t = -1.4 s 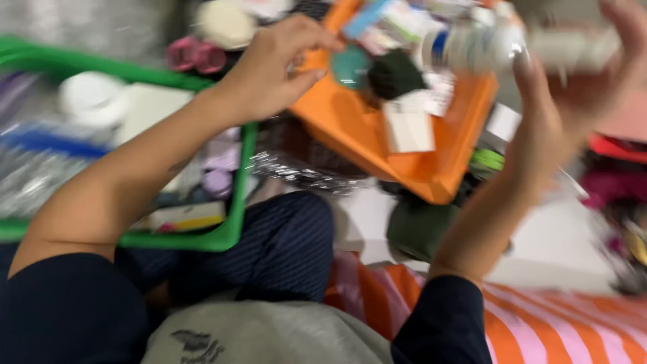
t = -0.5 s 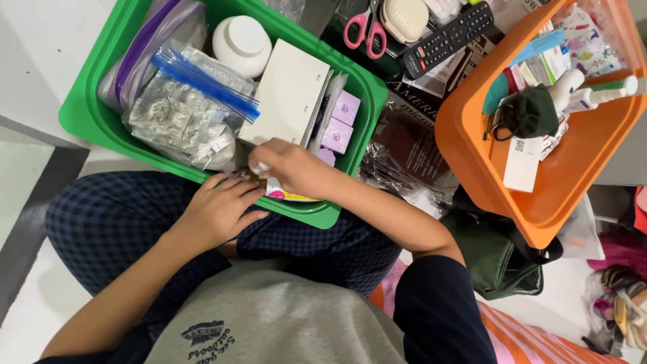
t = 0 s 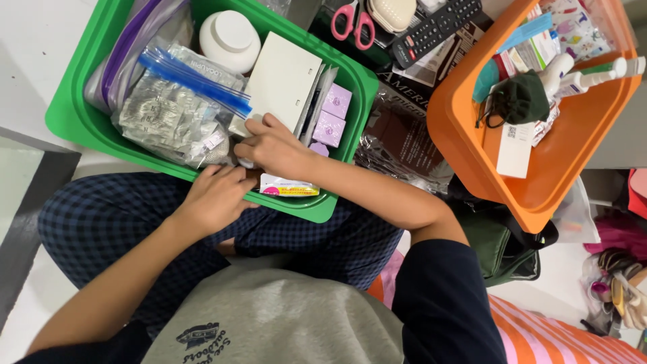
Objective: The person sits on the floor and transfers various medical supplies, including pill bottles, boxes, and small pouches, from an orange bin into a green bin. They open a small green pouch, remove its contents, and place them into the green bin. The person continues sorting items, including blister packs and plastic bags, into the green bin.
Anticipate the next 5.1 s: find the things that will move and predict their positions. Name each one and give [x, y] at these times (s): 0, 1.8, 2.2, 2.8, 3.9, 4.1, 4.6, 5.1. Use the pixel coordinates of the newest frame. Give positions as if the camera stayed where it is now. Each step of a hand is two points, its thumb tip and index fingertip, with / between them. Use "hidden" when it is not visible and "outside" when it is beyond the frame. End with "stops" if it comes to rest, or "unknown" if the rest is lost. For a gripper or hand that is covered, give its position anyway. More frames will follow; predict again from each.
white spray bottle with blue label: [246, 161] [271, 178] [249, 168] [249, 158] stops
small white bottle: [556, 73] hidden hidden hidden [311, 192] [313, 189] [334, 177] [334, 177]
flat yellow, pink and white box: [289, 186] [296, 201] [281, 192] [281, 192] [290, 194] [292, 194] stops
left hand: [253, 205]/[252, 188] [279, 209]/[291, 191] [248, 174]/[249, 152] [243, 164]/[246, 147] [283, 198]/[275, 192] [283, 197]/[276, 190] [286, 189]/[292, 174] [284, 190]/[289, 179]
right hand: [254, 166]/[249, 158] [442, 221]/[432, 208] [547, 80]/[571, 79] [606, 85]/[621, 81] [318, 202]/[299, 190] [327, 195]/[309, 194] [563, 164]/[578, 145] [578, 75]/[602, 70]

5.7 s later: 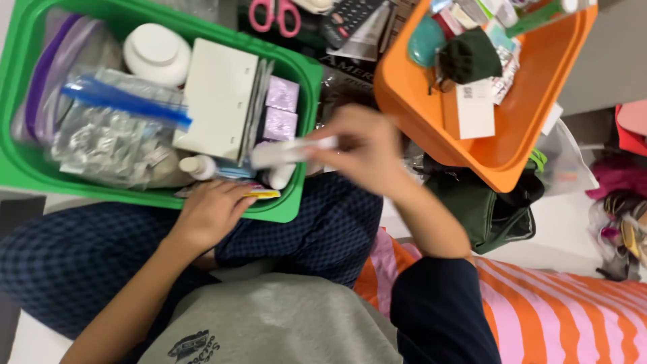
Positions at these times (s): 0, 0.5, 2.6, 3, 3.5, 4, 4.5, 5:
slim white spray bottle: [291, 151] [252, 167] hidden hidden [239, 174] [239, 174] hidden hidden
tall white carton: [572, 1] [572, 1] hidden [572, 38] [349, 198] [291, 174] [228, 159] [241, 187]
green bottle with white cap: [541, 16] [541, 16] hidden [646, 29] [646, 29] [506, 28] [359, 171] [281, 170]
left hand: [251, 200]/[250, 191] [244, 195]/[239, 190] [300, 228]/[314, 203] [311, 208]/[326, 182] [344, 218]/[351, 178] [291, 189]/[300, 173] [241, 178]/[225, 147] [260, 197]/[254, 166]
right hand: [311, 151]/[313, 136] [252, 180]/[256, 171] unknown

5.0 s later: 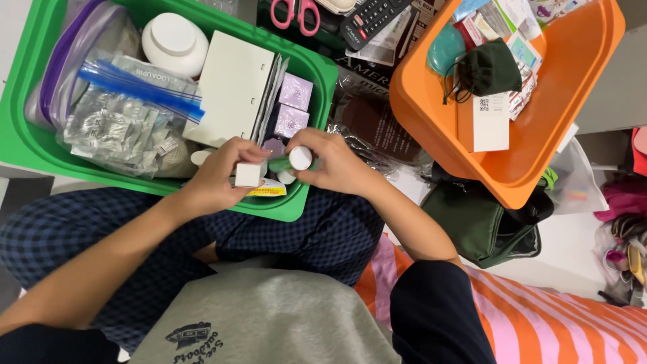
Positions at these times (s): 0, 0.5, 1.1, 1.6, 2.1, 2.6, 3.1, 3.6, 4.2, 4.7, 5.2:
slim white spray bottle: hidden hidden hidden hidden hidden [255, 172] [248, 167] [244, 165] [250, 164] [242, 164] [242, 164]
tall white carton: [248, 174] [254, 177] [276, 178] [268, 174] stops
green bottle with white cap: [290, 160] [302, 153] [290, 156] [273, 159] [276, 179] [270, 172] [266, 166] [266, 157] [268, 159] [264, 154] [252, 153]
left hand: [264, 186]/[260, 154] [269, 185]/[256, 162] [267, 192]/[270, 171] [251, 178]/[241, 172] [249, 174]/[247, 168] [241, 170]/[247, 167] [248, 172]/[244, 166] [248, 170]/[244, 163] [248, 170]/[249, 154] [243, 151]/[241, 121] [110, 227]/[110, 227]
right hand: [297, 173]/[293, 151] [302, 165]/[311, 142] [296, 166]/[297, 144] [280, 170]/[281, 151] [286, 189]/[274, 174] [274, 182]/[258, 165] [269, 178]/[260, 157] [261, 172]/[259, 145] [266, 174]/[266, 155] [269, 160]/[273, 146] [253, 151]/[246, 120]

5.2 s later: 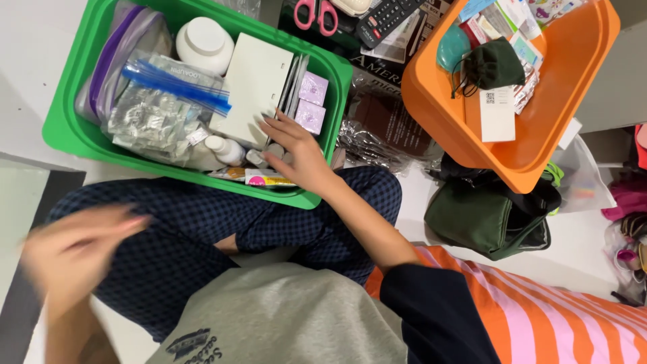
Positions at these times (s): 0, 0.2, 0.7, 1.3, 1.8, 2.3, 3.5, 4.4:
orange plastic bin: [508, 79] [508, 79] [508, 79] [508, 79] [508, 79] [549, 98] [491, 192] [441, 204]
blue and white medicine box: [475, 8] [475, 8] [475, 8] [475, 8] [475, 8] [475, 8] [556, 142] [416, 192]
blue-zip bags of blister packs: [167, 111] [167, 111] [167, 111] [161, 115] [140, 120] [182, 96] stops
left hand: [131, 223]/[130, 222] [19, 305]/[18, 305] [8, 269]/outside [156, 106]/[147, 71] [181, 127]/[175, 99] [449, 77]/[449, 34] [495, 127]/[508, 104] [399, 193]/[404, 170]
right hand: [266, 152]/[260, 123] [256, 148]/[234, 119] [209, 150]/[186, 117] [152, 151]/[150, 89] [288, 216]/[280, 174] [542, 196]/[534, 176] [481, 318]/[477, 284] [456, 311]/[465, 281]

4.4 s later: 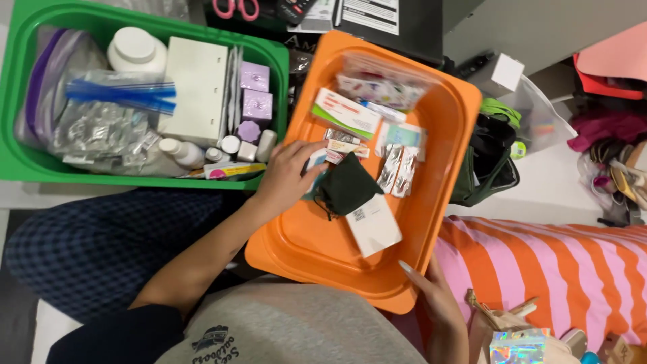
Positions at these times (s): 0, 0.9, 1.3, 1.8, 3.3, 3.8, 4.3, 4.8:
orange plastic bin: [364, 172] [380, 193] [380, 193] [380, 193] [380, 193] [362, 185] [352, 193] [343, 188]
blue and white medicine box: [316, 162] [300, 205] [292, 219] [291, 212] [286, 217] [281, 205] [296, 225] [288, 209]
left hand: [325, 169]/[325, 147] [313, 220]/[314, 195] [308, 228]/[305, 199] [306, 229]/[303, 202] [289, 219]/[270, 197] [288, 205]/[270, 191] [301, 226]/[294, 206] [154, 122]/[132, 86]
right hand: [408, 271]/[414, 242] [336, 202]/[333, 176] [323, 199]/[332, 167] [316, 203]/[329, 166] unknown

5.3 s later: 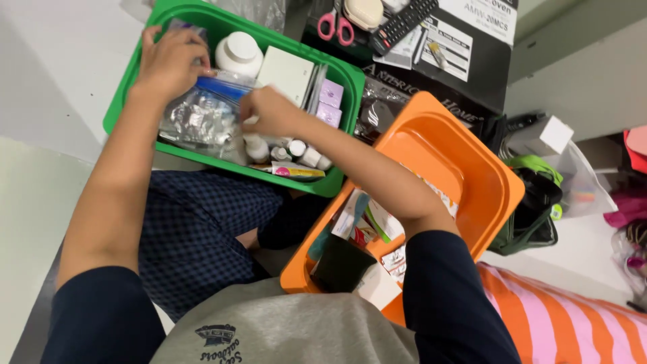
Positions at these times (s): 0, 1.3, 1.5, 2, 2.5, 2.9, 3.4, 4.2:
blue-zip bags of blister packs: [205, 113] [221, 45] [269, 60] [269, 86] [282, 83] stops
cream mesh zip pouch: [233, 152] [233, 152] [211, 135] [215, 140] [220, 138] [201, 129] [120, 100] [214, 122]
left hand: [210, 71]/[204, 67] [161, 74]/[146, 36] [193, 141]/[210, 105] [205, 149]/[215, 122] [203, 134]/[210, 128] [158, 120]/[169, 111] [45, 51]/[43, 59] [165, 72]/[184, 59]
right hand: [240, 131]/[244, 116] [262, 40]/[264, 35] [303, 53]/[304, 49] [297, 76]/[307, 23] [266, 137]/[248, 106] [263, 151]/[259, 147] [256, 167]/[233, 148] [267, 127]/[254, 111]

